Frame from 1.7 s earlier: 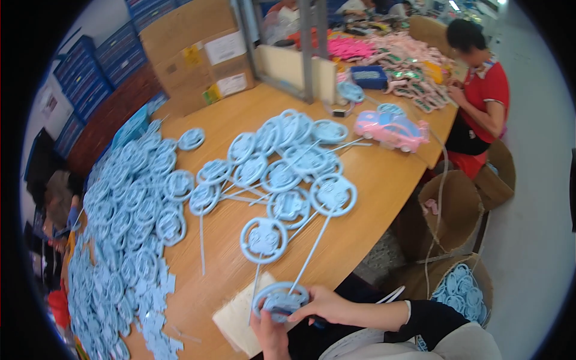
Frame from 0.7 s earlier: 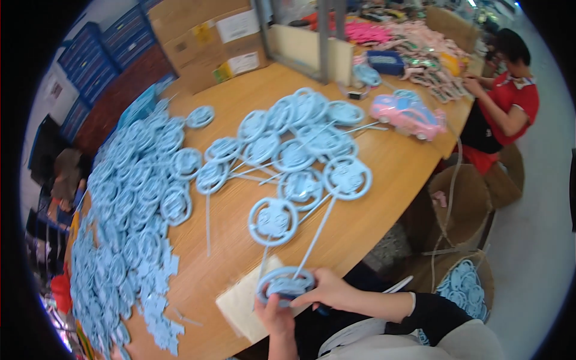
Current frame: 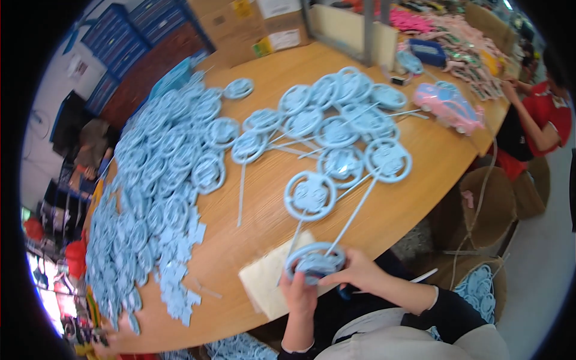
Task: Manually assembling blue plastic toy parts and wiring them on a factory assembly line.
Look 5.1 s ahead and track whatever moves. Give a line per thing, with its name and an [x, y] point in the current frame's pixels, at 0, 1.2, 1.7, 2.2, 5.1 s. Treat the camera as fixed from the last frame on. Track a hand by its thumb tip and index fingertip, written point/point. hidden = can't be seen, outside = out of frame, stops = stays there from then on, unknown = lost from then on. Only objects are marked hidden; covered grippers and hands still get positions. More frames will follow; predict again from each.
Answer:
light blue steering-wheel remote with antenna: [316, 261] [313, 264] [169, 212] hidden hidden
two-pronged test probe on white cable: [331, 281] [329, 282] [330, 273] hidden [345, 261]
left hand: [299, 272]/[298, 255] [300, 275]/[296, 256] [149, 219]/[155, 207] outside unknown
right hand: [322, 279]/[321, 259] [318, 283]/[315, 263] [329, 282]/[326, 271] [328, 282]/[325, 274] [338, 270]/[338, 261]

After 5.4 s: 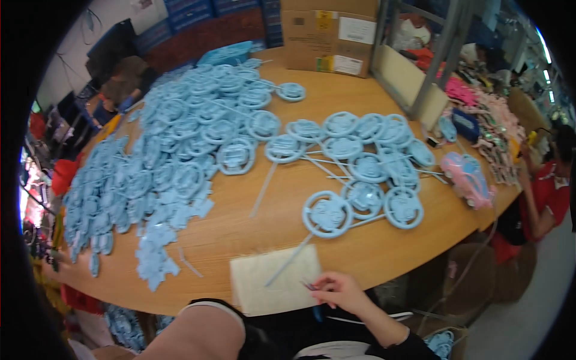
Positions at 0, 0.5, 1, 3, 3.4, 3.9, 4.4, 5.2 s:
light blue steering-wheel remote with antenna: [327, 214] [327, 214] [327, 214] [340, 210] [346, 223] [339, 248] [330, 243] [324, 250]
two-pronged test probe on white cable: [314, 289] [315, 288] hidden [343, 280] [364, 268] [331, 268] [338, 265] [325, 269]
left hand: [178, 358]/outside outside unknown
right hand: [314, 296]/[314, 288] [315, 295]/[314, 286] [317, 297]/[317, 289] [348, 283]/[348, 279] [362, 273]/[364, 269] [333, 275]/[332, 271] [336, 268]/[339, 264] [323, 270]/[336, 249]

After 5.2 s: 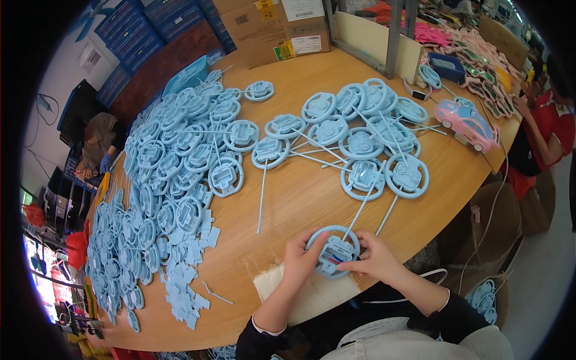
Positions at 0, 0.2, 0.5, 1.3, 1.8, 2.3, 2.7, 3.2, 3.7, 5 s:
light blue steering-wheel remote with antenna: [333, 252] [331, 253] [328, 254] [337, 252] [337, 248] [214, 204] hidden hidden hidden hidden
light blue steering-wheel remote with antenna: [270, 151] [270, 151] [270, 151] [270, 151] [270, 151] [270, 151] [270, 151] [270, 176] [312, 269] [331, 243]
two-pronged test probe on white cable: [343, 265] [340, 264] [334, 271] [346, 268] [345, 264] [338, 271] [335, 268] [336, 270] [327, 275] [344, 259]
left hand: [325, 234]/[327, 232] [323, 235]/[324, 234] [311, 241]/[310, 234] [323, 252]/[318, 234] [320, 248]/[324, 238] [190, 200]/[200, 189] [243, 180]/[248, 166] [244, 180]/[255, 183] [268, 201]/[297, 214] [314, 237]/[321, 234]
right hand: [341, 267]/[349, 240] [339, 268]/[343, 246] [332, 273]/[336, 254] [339, 271]/[338, 259] [338, 266]/[339, 254] [339, 270]/[344, 274] [337, 268]/[341, 270] [337, 271]/[342, 274] [332, 280]/[325, 260] [340, 262]/[339, 244]

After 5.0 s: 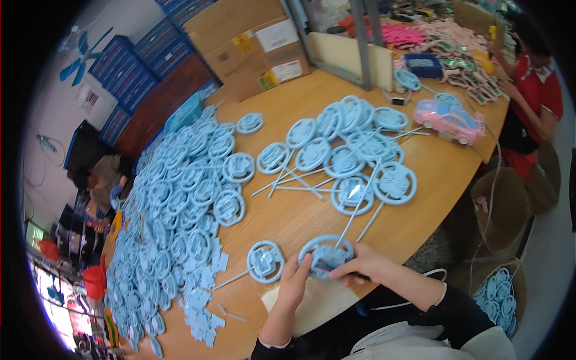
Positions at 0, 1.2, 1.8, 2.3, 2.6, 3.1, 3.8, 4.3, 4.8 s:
light blue steering-wheel remote with antenna: [326, 257] [324, 254] [319, 254] [314, 253] [315, 249] [196, 216] hidden hidden hidden
light blue steering-wheel remote with antenna: [265, 261] [265, 261] [265, 261] [265, 261] [265, 261] [265, 261] [274, 270] [279, 280] [270, 306]
two-pronged test probe on white cable: [339, 271] [341, 267] [333, 264] [328, 264] [329, 261] [331, 265] [338, 260] [311, 276] [314, 293]
left hand: [309, 254]/[317, 250] [327, 263]/[315, 248] [305, 259]/[303, 245] [302, 258]/[300, 245] [302, 254]/[303, 244] [178, 218]/[183, 209] [288, 277]/[260, 260] [278, 287]/[260, 280] [265, 312]/[248, 306]
right hand: [335, 274]/[335, 257] [333, 269]/[335, 263] [327, 268]/[327, 259] [321, 268]/[321, 260] [320, 265]/[322, 256] [332, 271]/[332, 265] [337, 261]/[334, 259] [312, 281]/[310, 267] [315, 297]/[313, 276]

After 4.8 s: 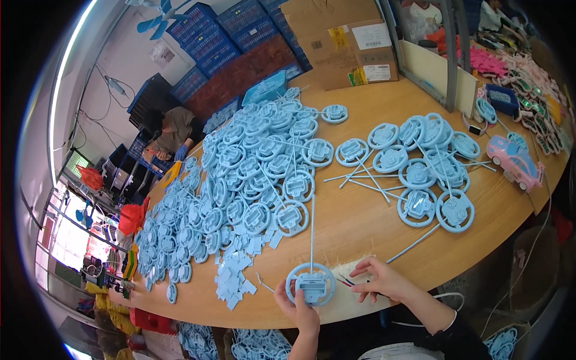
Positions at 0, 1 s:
light blue steering-wheel remote with antenna: [311, 285] [348, 273]
left hand: [301, 289]/[287, 280] [345, 281]/[330, 262]

